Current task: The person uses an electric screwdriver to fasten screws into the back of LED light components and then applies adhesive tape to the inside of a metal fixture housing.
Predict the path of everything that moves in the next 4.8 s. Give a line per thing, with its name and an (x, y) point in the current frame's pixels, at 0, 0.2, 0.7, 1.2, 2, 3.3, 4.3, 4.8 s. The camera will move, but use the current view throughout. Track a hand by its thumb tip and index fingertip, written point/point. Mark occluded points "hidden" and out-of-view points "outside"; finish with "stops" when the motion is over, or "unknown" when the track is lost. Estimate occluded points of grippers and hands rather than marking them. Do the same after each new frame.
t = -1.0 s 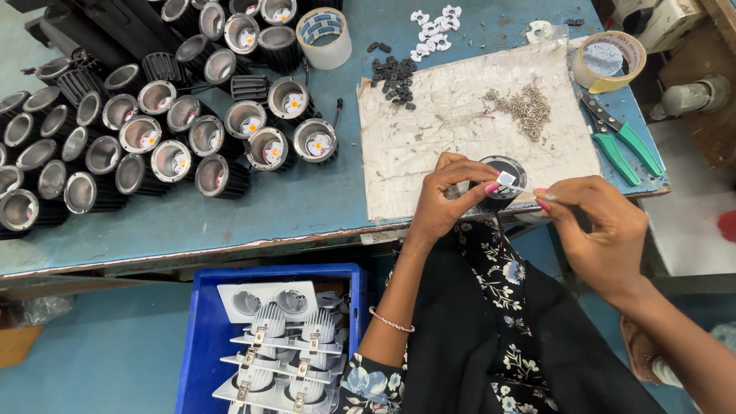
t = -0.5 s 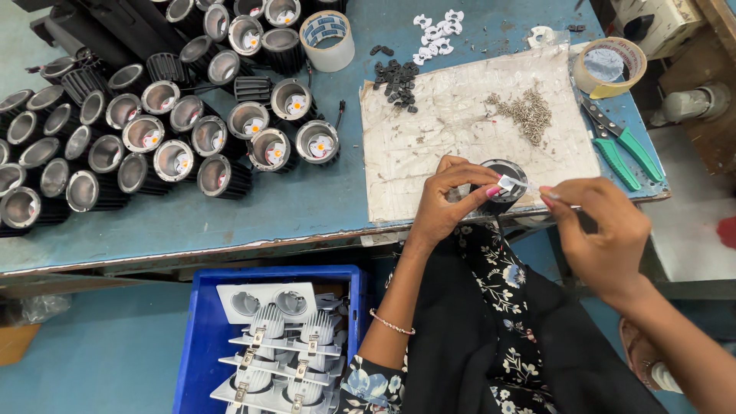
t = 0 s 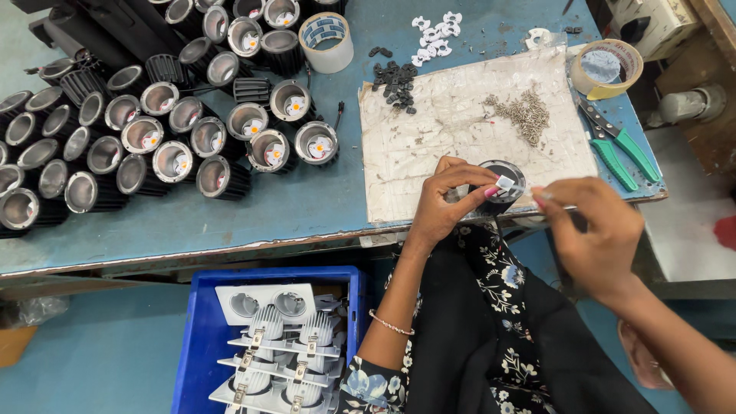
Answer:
small square white LED chip: (505, 183) (505, 182) (504, 182) (503, 183) (499, 187) (494, 192) (498, 198) (500, 202)
thin metal applicator stick: (532, 192) (529, 171) (531, 186) hidden hidden hidden hidden hidden
left hand: (492, 193)/(494, 184) (493, 193)/(494, 182) (493, 192)/(494, 185) (492, 192)/(493, 186) (490, 197)/(493, 189) (503, 221)/(487, 189) (505, 228)/(493, 195) (504, 228)/(494, 198)
right hand: (543, 194)/(545, 192) (546, 177)/(547, 172) (551, 193)/(550, 186) (614, 111)/(609, 112) (533, 185)/(524, 175) (510, 192)/(513, 193) (507, 198)/(511, 196) (534, 182)/(528, 169)

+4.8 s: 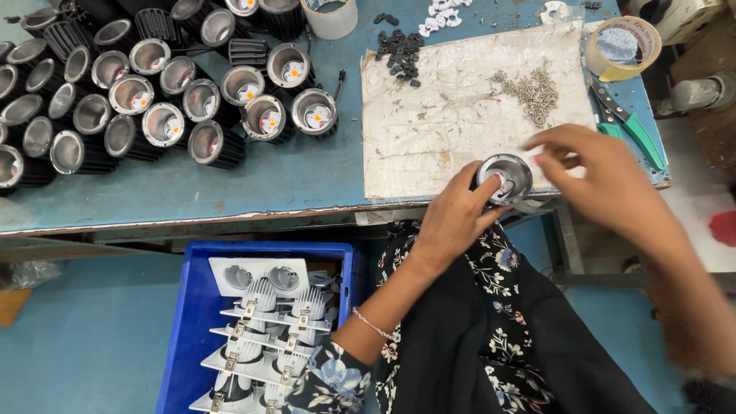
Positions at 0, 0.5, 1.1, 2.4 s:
black cylindrical light housing with silver rim: (504, 181) (509, 220) (489, 203) (478, 188)
small square white LED chip: (504, 184) (509, 212) (489, 200) (475, 189)
left hand: (506, 211)/(497, 180) (513, 249)/(505, 211) (491, 231)/(485, 195) (483, 217)/(467, 189)
right hand: (540, 164)/(534, 150) (521, 235)/(515, 218) (532, 216)/(528, 198) (505, 206)/(489, 184)

